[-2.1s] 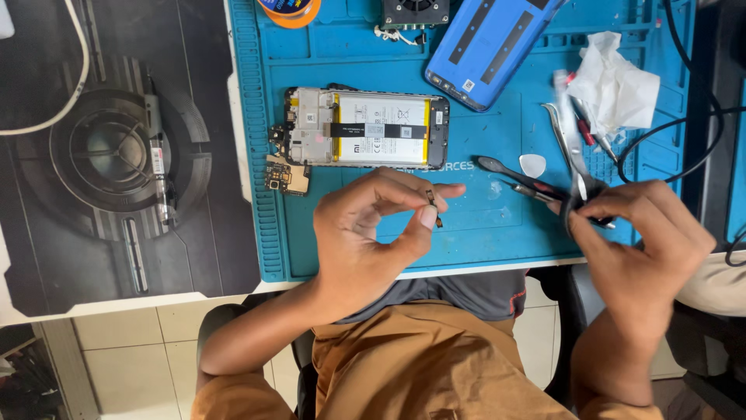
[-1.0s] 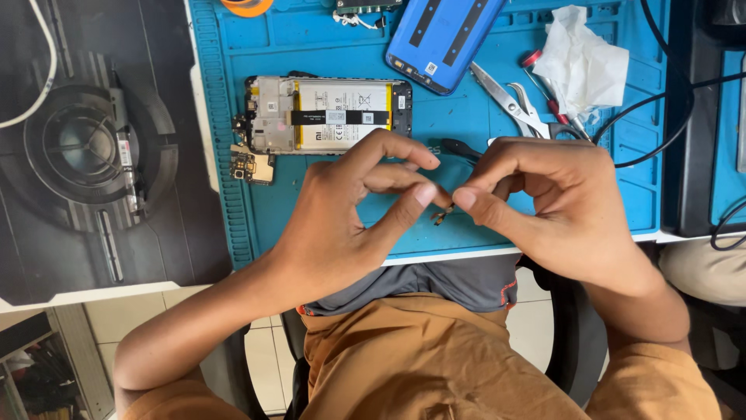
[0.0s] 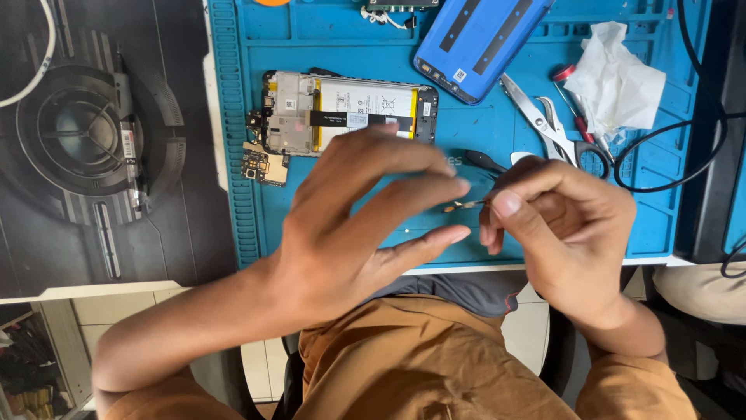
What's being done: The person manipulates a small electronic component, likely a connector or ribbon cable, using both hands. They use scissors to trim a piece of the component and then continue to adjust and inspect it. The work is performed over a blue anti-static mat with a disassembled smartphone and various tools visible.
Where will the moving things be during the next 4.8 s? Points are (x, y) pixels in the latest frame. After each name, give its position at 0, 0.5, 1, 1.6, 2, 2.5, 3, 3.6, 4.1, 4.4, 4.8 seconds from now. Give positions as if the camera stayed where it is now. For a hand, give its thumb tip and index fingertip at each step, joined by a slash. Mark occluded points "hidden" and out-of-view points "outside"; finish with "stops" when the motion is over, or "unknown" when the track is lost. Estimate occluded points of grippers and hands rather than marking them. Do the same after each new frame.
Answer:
small ribbon flex cable: (472, 204) (464, 226) (450, 217) (451, 214) (453, 214) (452, 216) (453, 217) (456, 215) stops
left hand: (452, 242)/(441, 193) (443, 237)/(441, 218) (442, 222)/(434, 213) (441, 228)/(441, 217) (439, 226)/(438, 214) (437, 225)/(437, 216) (438, 224)/(435, 219) (439, 223)/(437, 221) (438, 229)/(444, 210) (436, 228)/(440, 214) (442, 230)/(439, 217)
right hand: (506, 200)/(503, 212) (489, 236)/(479, 235) (468, 223)/(462, 212) (458, 226)/(451, 221) (457, 226)/(451, 222) (455, 231)/(449, 225) (454, 228)/(450, 225) (452, 227)/(453, 227) (459, 223)/(463, 220) stops

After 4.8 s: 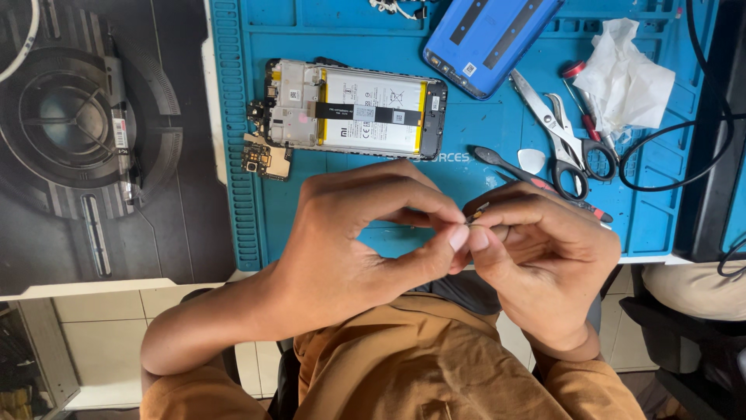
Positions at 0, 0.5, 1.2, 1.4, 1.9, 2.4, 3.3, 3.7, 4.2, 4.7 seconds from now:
small ribbon flex cable: (474, 217) (472, 202) (472, 213) (463, 208) (461, 201) (458, 191) (470, 179) (441, 210) (425, 222) (418, 222)
left hand: (459, 235)/(456, 222) (453, 215)/(449, 210) (452, 227)/(460, 218) (451, 230)/(446, 222) (444, 223)/(452, 215) (447, 211)/(449, 202) (418, 185)/(425, 157) (425, 200)/(429, 186) (412, 232)/(416, 210) (400, 236)/(403, 181)
right hand: (469, 225)/(473, 223) (456, 229)/(456, 215) (467, 227)/(467, 229) (455, 234)/(455, 231) (461, 231)/(458, 224) (456, 222)/(453, 217) (479, 196)/(469, 199) (453, 223)/(448, 213) (444, 227)/(441, 215) (438, 228)/(439, 219)

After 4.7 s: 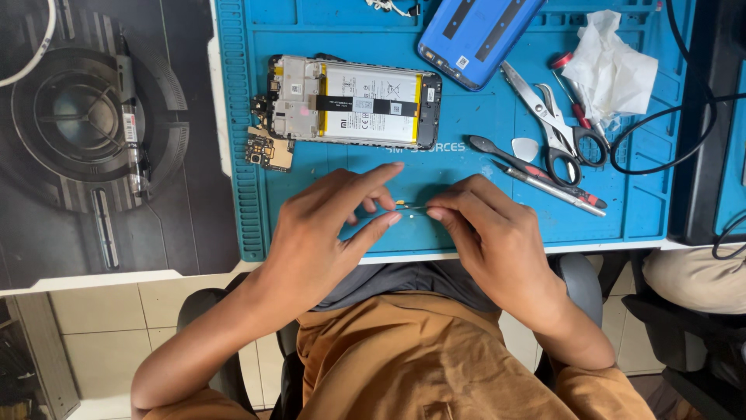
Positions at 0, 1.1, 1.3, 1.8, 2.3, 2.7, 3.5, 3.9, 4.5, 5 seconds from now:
small ribbon flex cable: (414, 208) (421, 191) (423, 186) (416, 178) (415, 180) (412, 182) (420, 203) (420, 195) stops
left hand: (396, 220)/(398, 165) (382, 233)/(400, 219) (386, 231)/(397, 212) (400, 212)/(396, 208) (407, 193)/(403, 194) (403, 199)/(396, 189) (397, 190)/(395, 186) (406, 198)/(405, 191) stops
right hand: (434, 213)/(434, 204) (442, 197)/(450, 186) (446, 191)/(450, 183) (447, 196)/(442, 186) (441, 190)/(443, 177) (438, 204)/(432, 188) (438, 205)/(441, 191) (440, 199)/(442, 187) (442, 202)/(445, 188) (443, 195)/(441, 182)

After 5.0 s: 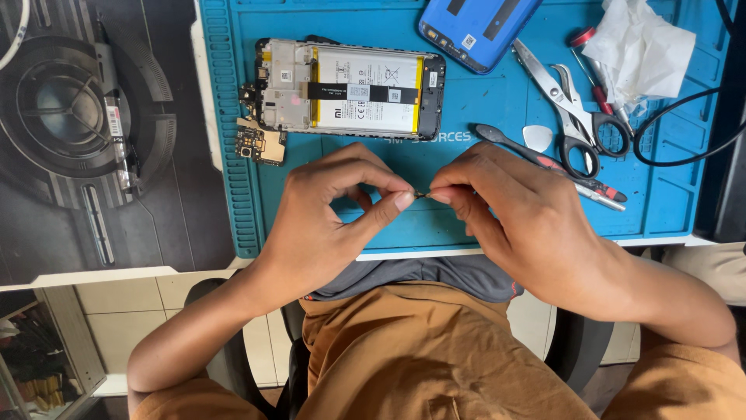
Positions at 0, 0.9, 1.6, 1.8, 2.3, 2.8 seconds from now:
small ribbon flex cable: (423, 195) (419, 187) (413, 185) (419, 184) (418, 175) (426, 184)
left hand: (408, 200)/(405, 193) (398, 193)/(401, 179) (389, 190)/(393, 168) (390, 190)/(393, 171) (392, 186)/(390, 170) (397, 203)/(396, 181)
right hand: (445, 196)/(443, 182) (440, 185)/(438, 152) (435, 181)/(430, 153) (418, 196)/(421, 160) (414, 188)/(417, 154) (422, 192)/(425, 151)

